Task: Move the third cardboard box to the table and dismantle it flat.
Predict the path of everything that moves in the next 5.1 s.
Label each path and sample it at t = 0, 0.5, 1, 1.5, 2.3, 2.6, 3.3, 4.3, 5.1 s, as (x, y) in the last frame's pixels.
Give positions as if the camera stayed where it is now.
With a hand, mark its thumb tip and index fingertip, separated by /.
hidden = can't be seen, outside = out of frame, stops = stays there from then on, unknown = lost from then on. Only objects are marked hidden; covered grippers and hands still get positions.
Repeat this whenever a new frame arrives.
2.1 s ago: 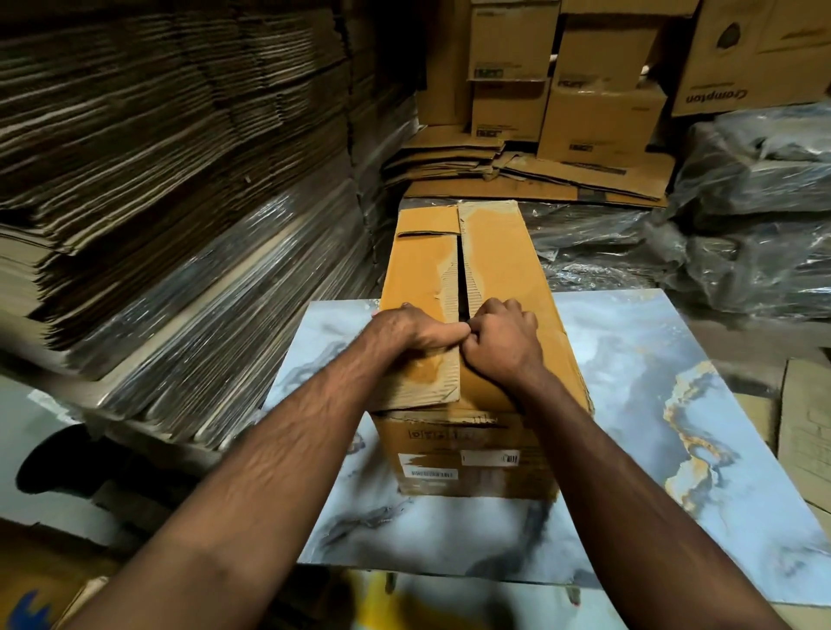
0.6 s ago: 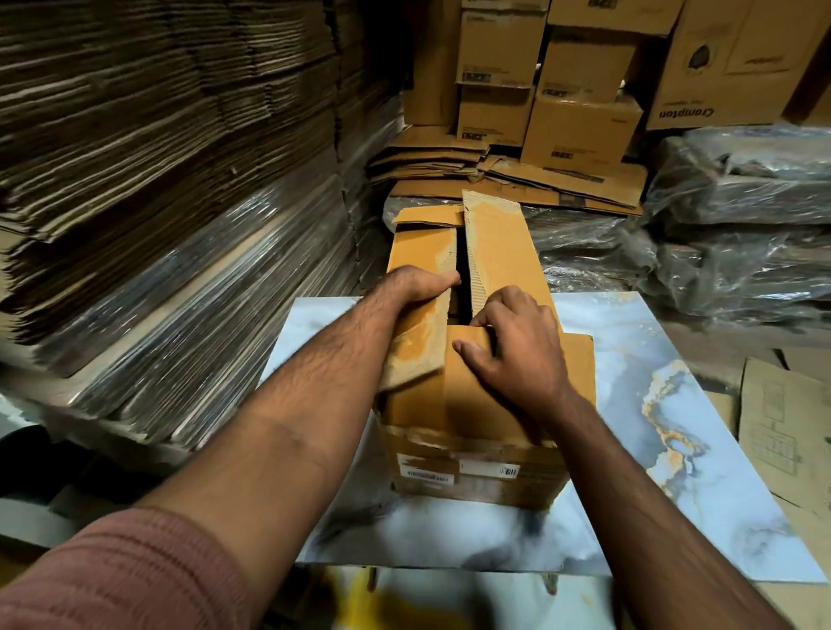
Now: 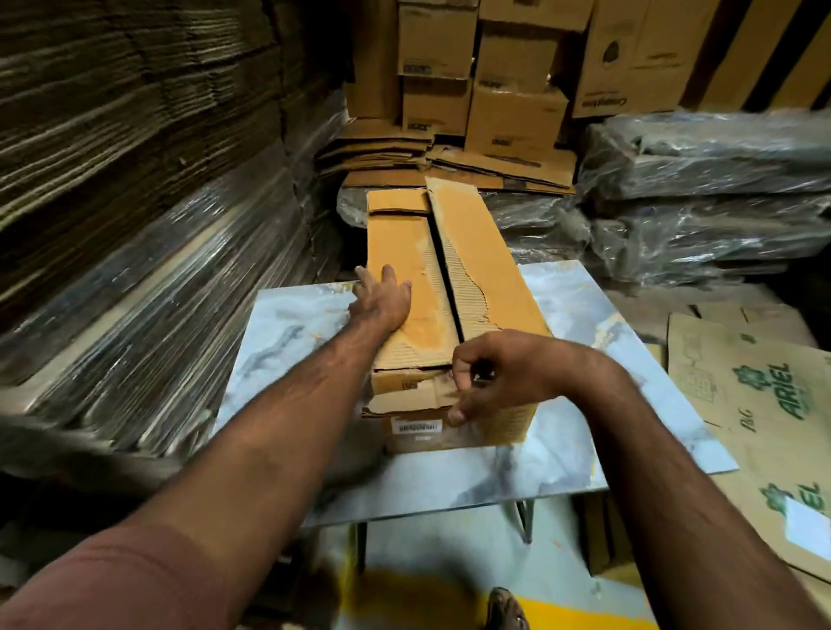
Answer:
worn brown boAt cardboard box with two white labels: (448, 325) (458, 327) (463, 336) (474, 345) (514, 319) (512, 292) (507, 292) (492, 328) (491, 324)
right hand: (446, 418)/(469, 392) (403, 290)/(414, 287) (401, 278)/(417, 276) (507, 333)/(527, 282) (492, 271)/(484, 228) (480, 230)/(480, 183) (500, 237)/(498, 217) (555, 302)/(550, 285) (564, 301)/(571, 300)

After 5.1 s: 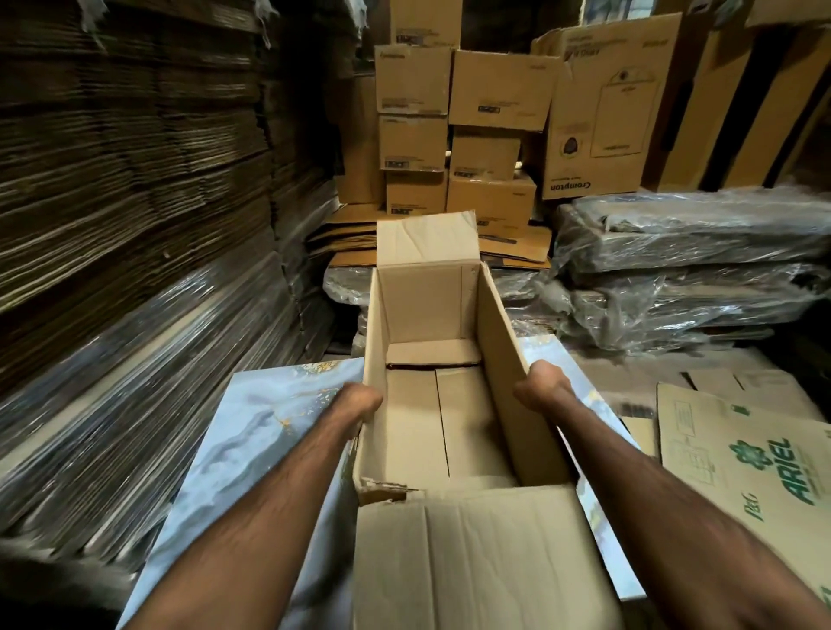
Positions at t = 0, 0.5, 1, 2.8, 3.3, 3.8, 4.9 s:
worn brown boAt cardboard box with two white labels: (448, 416) (450, 338) (422, 369) (458, 345) (446, 326) (464, 333) (441, 444)
left hand: (377, 401)/(376, 403) (336, 324)/(321, 327) (351, 308)/(341, 307) (415, 376)/(421, 357) (372, 370)/(384, 361) (407, 350)/(421, 336) (422, 584)/(409, 607)
right hand: (522, 390)/(530, 387) (543, 320)/(557, 319) (503, 331)/(512, 327) unknown

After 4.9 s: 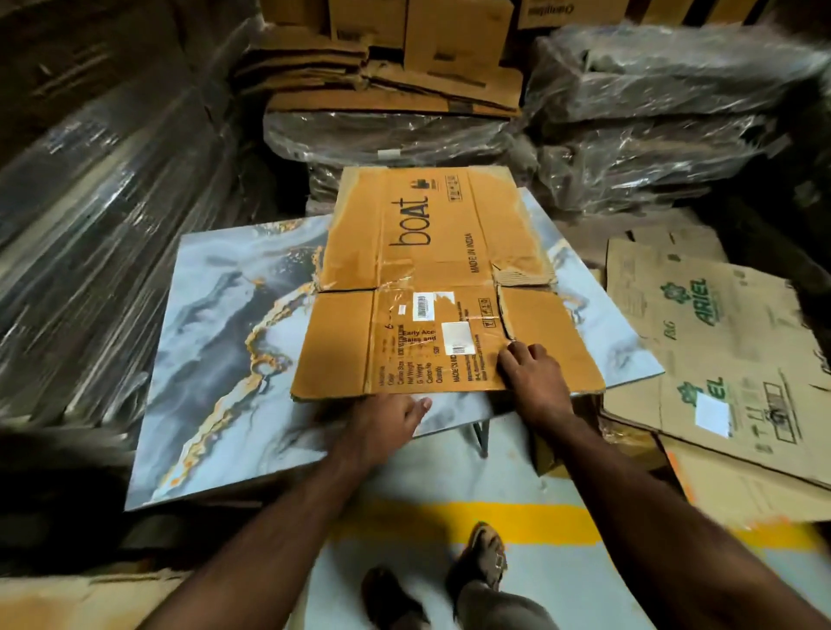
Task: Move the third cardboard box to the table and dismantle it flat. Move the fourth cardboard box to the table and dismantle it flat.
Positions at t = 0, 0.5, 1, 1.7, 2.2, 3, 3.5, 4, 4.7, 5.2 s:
worn brown boAt cardboard box with two white labels: (435, 283) (485, 307) (719, 383) outside outside outside outside (774, 463) stops
brown boAt cardboard box with small white sticker: (71, 605) (71, 605) (71, 605) (71, 605) (71, 605) (71, 605) (71, 605) (71, 605) (71, 605) outside
left hand: (427, 396)/(413, 416) (398, 358)/(405, 362) (509, 384)/(507, 367) (708, 262)/(701, 256) (767, 273)/(766, 270) (763, 351)/(768, 350) (764, 355)/(751, 346) (615, 375)/(619, 367) outside outside
right hand: (509, 383)/(502, 357) (545, 390)/(531, 345) (679, 399)/(669, 349) outside outside outside/(804, 337) (794, 395)/(783, 362) (683, 350)/(669, 335) outside outside

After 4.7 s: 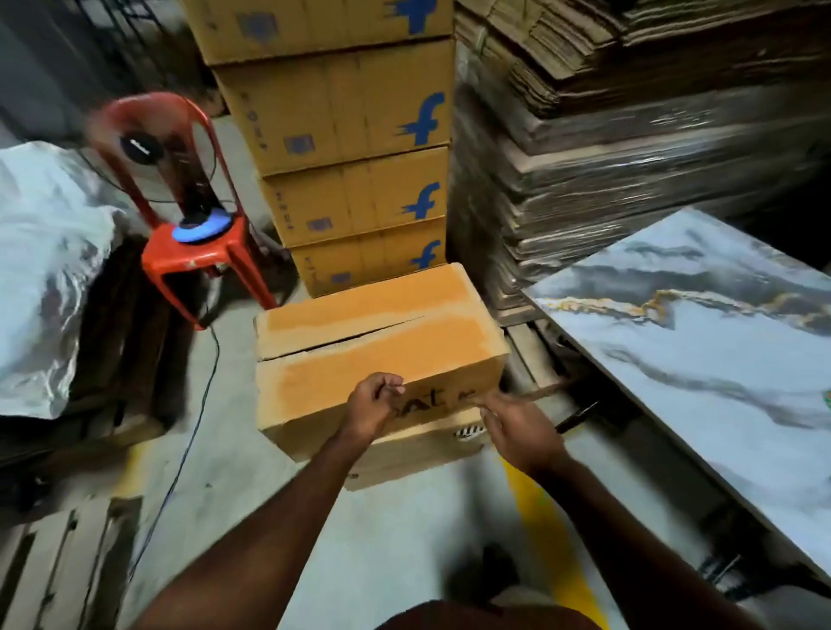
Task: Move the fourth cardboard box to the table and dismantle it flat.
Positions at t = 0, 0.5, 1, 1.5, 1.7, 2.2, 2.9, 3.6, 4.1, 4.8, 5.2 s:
brown boAt cardboard box with small white sticker: (379, 361) (380, 326) (373, 328) (347, 336) (344, 335) (317, 338) (342, 259) (503, 179) (811, 293) outside outside
left hand: (393, 389)/(402, 389) (313, 376)/(302, 381) (264, 347)/(253, 330) (266, 338)/(261, 336) (273, 329)/(264, 318) (287, 275)/(291, 280) (308, 105)/(325, 116) outside (798, 76)/(767, 32) outside outside
right hand: (485, 413)/(475, 409) (368, 386)/(353, 344) (337, 398)/(321, 364) (263, 453)/(300, 403) (251, 444)/(305, 400) (321, 371)/(367, 354) (449, 184)/(508, 182) outside outside outside outside

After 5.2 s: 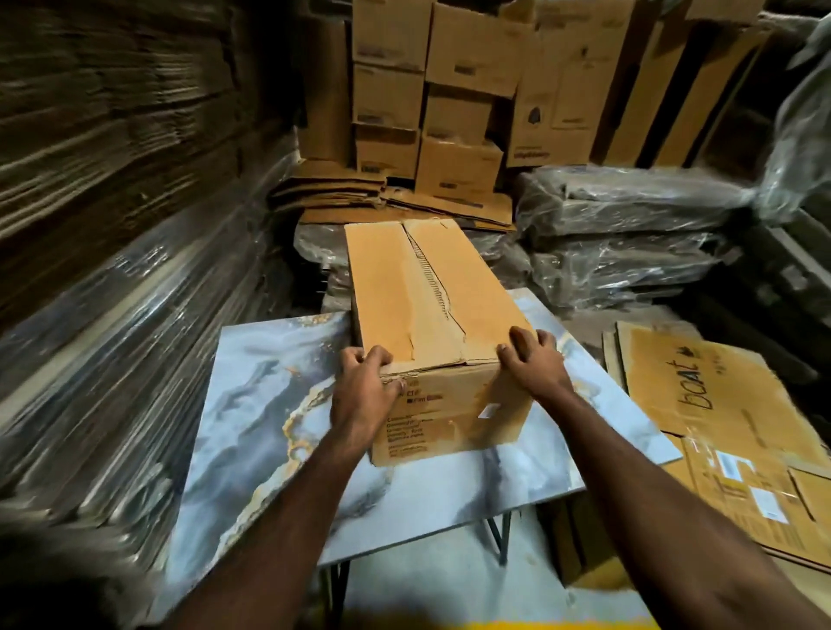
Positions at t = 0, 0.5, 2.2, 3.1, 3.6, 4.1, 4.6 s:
brown boAt cardboard box with small white sticker: (435, 340) (437, 329) (383, 304) (409, 318) (406, 322) (404, 323) (409, 315)
left hand: (405, 378)/(390, 357) (433, 375)/(399, 327) (317, 315)/(314, 332) (405, 407)/(426, 418) (425, 392)/(431, 408) (377, 300)/(347, 303) (408, 292)/(338, 277)
right hand: (501, 346)/(512, 333) (505, 340)/(512, 328) (459, 243)/(429, 247) (412, 305)/(398, 321) (425, 305)/(407, 308) (453, 267)/(446, 267) (447, 246)/(434, 255)

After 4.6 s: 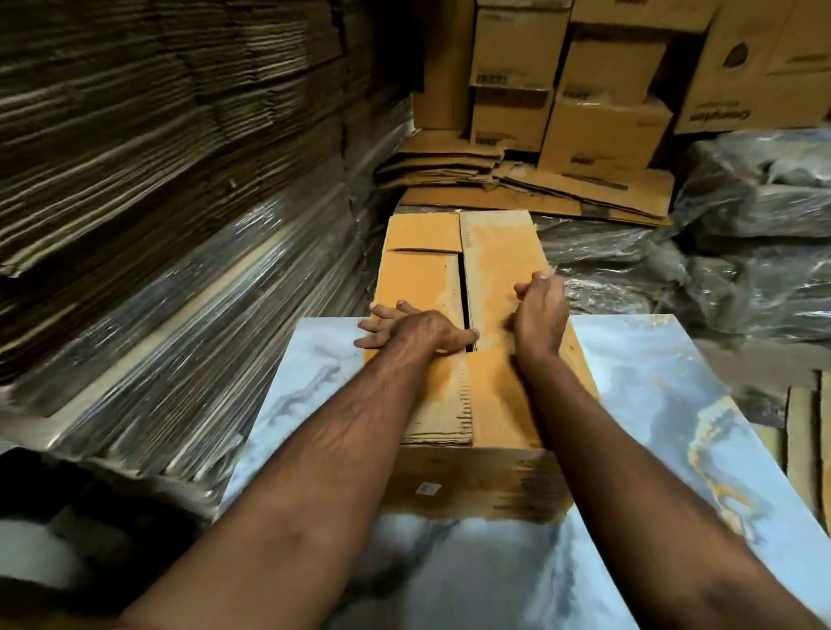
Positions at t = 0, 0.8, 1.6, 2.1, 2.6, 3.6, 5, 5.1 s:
brown boAt cardboard box with small white sticker: (474, 364) (473, 372) (467, 384) (447, 398) (463, 407) (487, 406) (504, 383) (500, 382)
left hand: (477, 334)/(393, 301) (456, 299)/(417, 317) (454, 286)/(422, 317) (416, 365)/(379, 319) (406, 371)/(382, 335) (404, 346)/(362, 332) (533, 336)/(511, 335) (549, 370)/(526, 370)
right hand: (544, 275)/(525, 284) (440, 356)/(455, 358) (440, 385)/(470, 387) (416, 521)/(447, 508) (406, 565)/(447, 544) (467, 295)/(513, 262) (561, 337)/(572, 324) (561, 338)/(572, 326)

